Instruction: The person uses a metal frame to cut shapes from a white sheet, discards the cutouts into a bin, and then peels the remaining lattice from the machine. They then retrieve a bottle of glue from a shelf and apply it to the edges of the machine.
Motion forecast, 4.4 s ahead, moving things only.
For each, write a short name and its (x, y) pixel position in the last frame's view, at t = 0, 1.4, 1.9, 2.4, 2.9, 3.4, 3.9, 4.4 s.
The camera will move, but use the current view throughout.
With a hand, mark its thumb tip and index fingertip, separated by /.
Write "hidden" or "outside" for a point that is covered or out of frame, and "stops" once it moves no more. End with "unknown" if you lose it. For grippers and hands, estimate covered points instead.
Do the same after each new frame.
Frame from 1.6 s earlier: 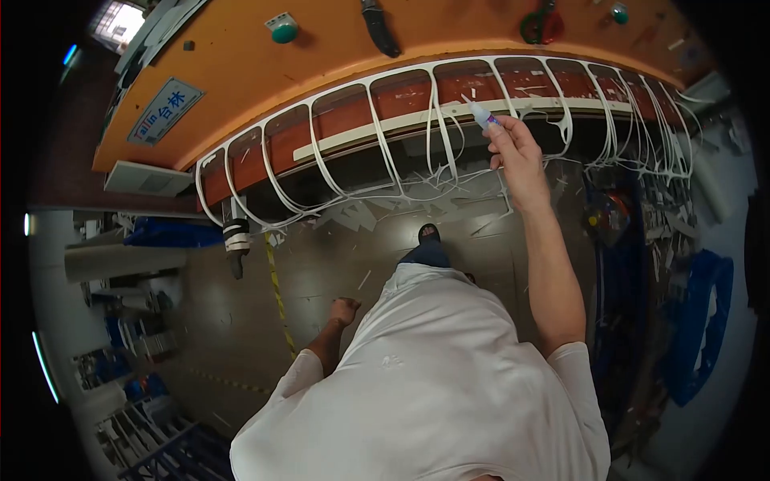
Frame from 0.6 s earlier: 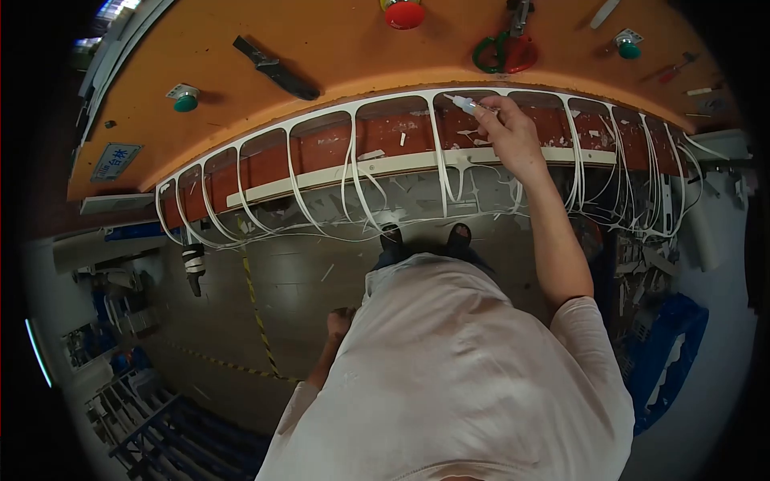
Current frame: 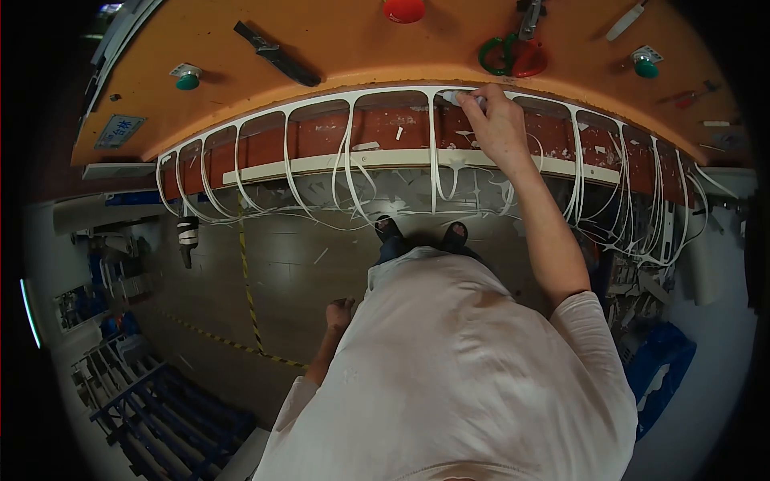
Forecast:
small white glue bottle: (458, 99) (454, 100) (455, 101) (455, 100) (463, 110) (496, 178) (629, 315) (670, 334)
left hand: (351, 299)/(354, 297) (350, 294)/(350, 299) (348, 291)/(348, 296) (349, 292)/(349, 297) (339, 301)/(345, 295) (315, 265)/(311, 268) (375, 269)/(370, 266) (451, 261)/(441, 259)
right hand: (460, 96)/(476, 98) (460, 100)/(474, 104) (461, 100)/(477, 101) (461, 100)/(475, 101) (474, 119)/(476, 112) (511, 194)/(490, 182) (631, 326)/(625, 312) (666, 344)/(667, 331)

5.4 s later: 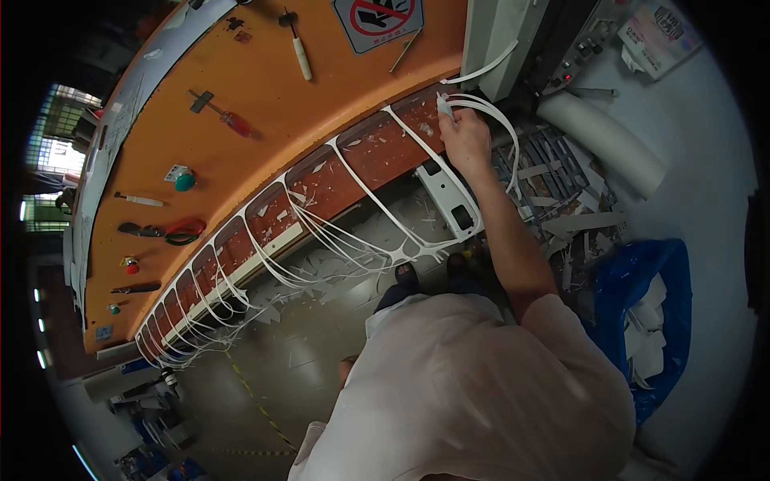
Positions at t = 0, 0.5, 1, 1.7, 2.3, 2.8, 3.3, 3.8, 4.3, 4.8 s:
small white glue bottle: (444, 108) (444, 94) (439, 92) (438, 94) (436, 93) (438, 94) (438, 94) (442, 100) (485, 170) (455, 213)
right hand: (442, 114)/(453, 119) (439, 98)/(456, 103) (434, 96)/(452, 99) (432, 94)/(449, 100) (430, 94)/(447, 102) (431, 96)/(448, 102) (432, 97)/(449, 104) (438, 104)/(446, 110) (492, 181)/(482, 175) (465, 222)/(450, 214)

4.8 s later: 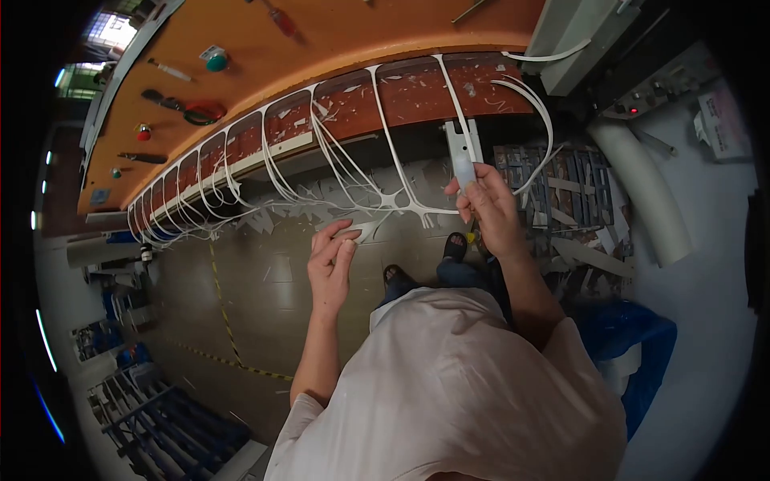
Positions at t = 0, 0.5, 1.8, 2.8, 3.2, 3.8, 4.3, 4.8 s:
small white glue bottle: (464, 171) (458, 179) (498, 62) (372, 134) (254, 334) (238, 396) (189, 405) (184, 425)
left hand: (352, 241)/(357, 232) (335, 329)/(337, 327) (337, 329)/(343, 334) (298, 294)/(302, 291) (215, 365)/(218, 349) (223, 411)/(227, 400) (179, 415)/(180, 406) (178, 429)/(179, 425)
right hand: (471, 183)/(460, 171) (457, 194)/(452, 186) (494, 63)/(497, 81) (371, 152)/(380, 137) (264, 341)/(256, 327) (244, 400)/(236, 392) (185, 402)/(194, 407) (179, 421)/(188, 425)

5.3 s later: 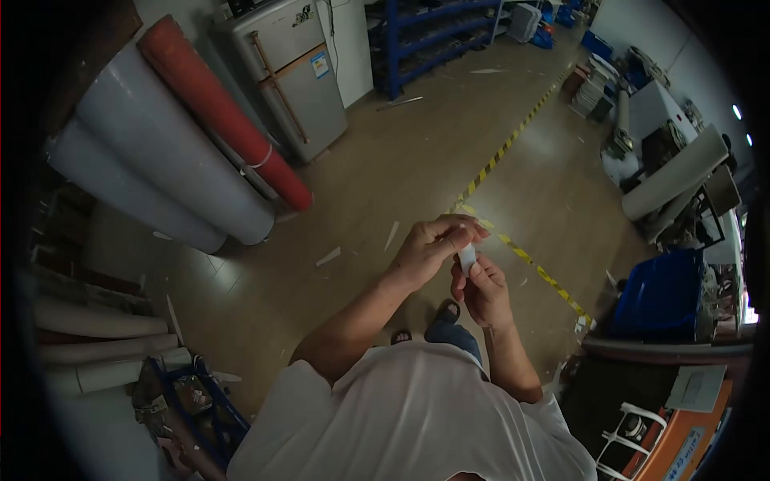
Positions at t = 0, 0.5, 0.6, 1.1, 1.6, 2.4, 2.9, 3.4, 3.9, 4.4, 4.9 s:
small white glue bottle: (467, 256) (425, 85) (419, 74) (424, 40) outside outside hidden hidden hidden hidden hidden
left hand: (466, 233)/(474, 241) (414, 69)/(423, 74) (413, 58)/(420, 62) (396, 55)/(387, 53) (342, 94)/(340, 99) (396, 61)/(389, 68) (440, 108)/(439, 119) (499, 155)/(500, 163) (503, 207)/(504, 210) (496, 274)/(495, 267) (500, 463)/(499, 458)
right hand: (477, 262)/(456, 256) (426, 91)/(418, 93) (421, 84)/(415, 84) (423, 42)/(422, 41) outside outside (403, 44)/(402, 47) (386, 111)/(390, 112) (367, 241)/(369, 237) (374, 363)/(375, 357) (343, 408)/(342, 401)

